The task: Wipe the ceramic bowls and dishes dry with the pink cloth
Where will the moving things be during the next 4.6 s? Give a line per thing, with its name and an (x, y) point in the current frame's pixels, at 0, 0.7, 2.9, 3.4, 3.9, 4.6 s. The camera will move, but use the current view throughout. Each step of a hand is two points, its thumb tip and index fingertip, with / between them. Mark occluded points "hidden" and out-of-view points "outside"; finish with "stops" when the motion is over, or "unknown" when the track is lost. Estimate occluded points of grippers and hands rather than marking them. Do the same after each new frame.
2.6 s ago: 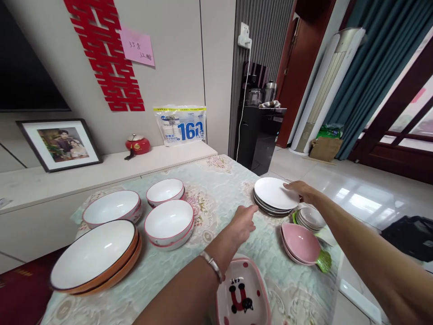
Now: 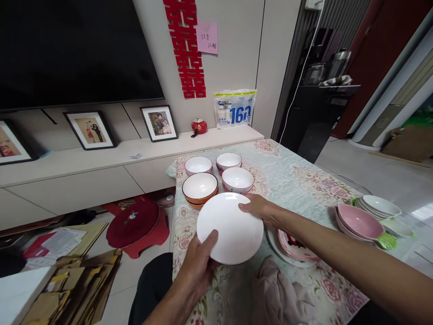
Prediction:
stack of large white plates: (230, 227) (231, 227) (269, 230) stops
pink cat dish on floral plates: (294, 246) (294, 246) (323, 257) (330, 263) (331, 255) (263, 214)
left hand: (220, 228)/(217, 222) (226, 228)/(224, 230) (288, 297)/(281, 276) (321, 280)/(307, 260) unknown
right hand: (236, 208)/(233, 203) (241, 211)/(242, 210) (320, 244)/(307, 235) (325, 248)/(311, 231) (324, 239)/(310, 229) (262, 207)/(258, 204)

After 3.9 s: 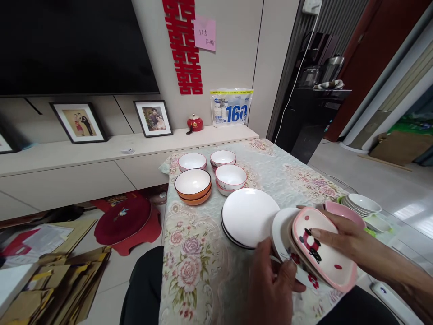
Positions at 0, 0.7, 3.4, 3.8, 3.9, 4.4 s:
pink cat dish on floral plates: (316, 248) (253, 210) (198, 229) stops
right hand: (309, 232)/(297, 224) (253, 203)/(250, 200) (224, 211)/(222, 204) (366, 216)/(372, 231) (356, 218)/(365, 233) (339, 216)/(345, 223)

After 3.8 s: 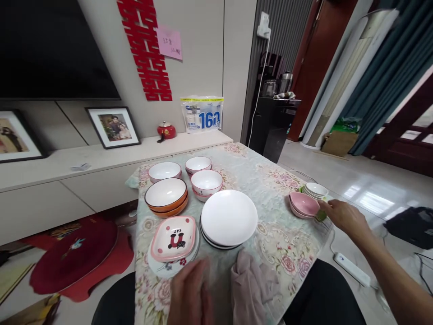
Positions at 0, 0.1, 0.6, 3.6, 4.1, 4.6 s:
pink radish-shaped bowls: (304, 205) (303, 205) (298, 203) (221, 205) stops
stack of small white saucers: (316, 190) (316, 190) (316, 190) hidden (316, 187) (283, 197)
left hand: (203, 280)/(210, 260) (211, 272)/(219, 254) (217, 259)/(229, 243) (217, 258)/(229, 242) (218, 258)/(229, 242) (219, 262)/(230, 243)
right hand: (316, 199)/(322, 210) (311, 202)/(318, 212) (299, 203)/(303, 207) unknown

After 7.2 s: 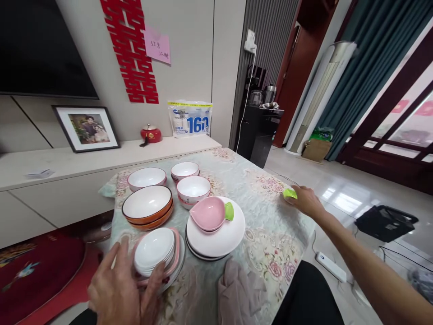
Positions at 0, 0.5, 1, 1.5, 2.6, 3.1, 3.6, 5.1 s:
green and white cabbage-shaped dish: (290, 194) (294, 198) (257, 191) (205, 212) (212, 210) stops
left hand: (159, 259)/(130, 235) (216, 296)/(221, 272) (222, 296)/(226, 276) (228, 290)/(227, 278) (216, 297)/(225, 279) (219, 294)/(225, 279) (209, 298)/(217, 282) unknown
right hand: (286, 196)/(288, 190) (293, 199)/(297, 199) (262, 200)/(259, 186) (208, 225)/(206, 199) (245, 250)/(240, 243) (238, 259)/(233, 256) (234, 260)/(232, 270) (246, 273)/(247, 307)

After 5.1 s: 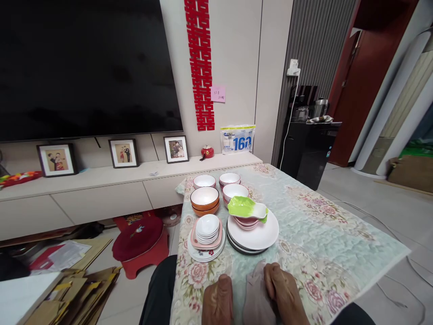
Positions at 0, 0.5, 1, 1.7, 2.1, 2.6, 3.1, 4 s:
green and white cabbage-shaped dish: (247, 209) (247, 209) (247, 209) (247, 209) (247, 209) (245, 207) (245, 209) (303, 262)
pale pink cloth: (258, 294) (258, 294) (258, 294) (253, 300) (282, 241) (270, 216) (269, 216) (323, 234)
right hand: (271, 261)/(272, 294) (271, 260)/(272, 295) (270, 260)/(272, 295) (262, 313)/(246, 287) (281, 225)/(278, 225) (259, 207)/(273, 216) (264, 209)/(270, 211) (309, 235)/(314, 238)

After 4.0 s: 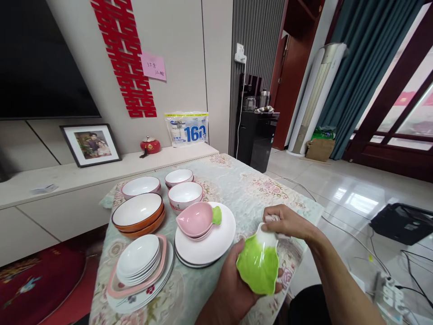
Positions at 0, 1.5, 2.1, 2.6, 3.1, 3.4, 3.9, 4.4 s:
green and white cabbage-shaped dish: (260, 261) (252, 236) (251, 236) (251, 247) (252, 242) (255, 240) (252, 236) (249, 232)
pale pink cloth: (276, 226) (253, 242) (249, 241) (245, 235) (252, 241) (253, 239) (260, 251) (250, 239)
left hand: (244, 239)/(269, 247) (244, 227)/(257, 222) (242, 227)/(255, 224) (249, 228)/(252, 224) (246, 226)/(257, 225) (247, 222)/(256, 217) unknown
right hand: (263, 227)/(268, 229) (259, 249)/(249, 252) (254, 241)/(246, 237) (250, 231)/(242, 226) (256, 239)/(249, 241) (256, 233)/(253, 235) (264, 244)/(260, 245) (253, 236)/(250, 237)

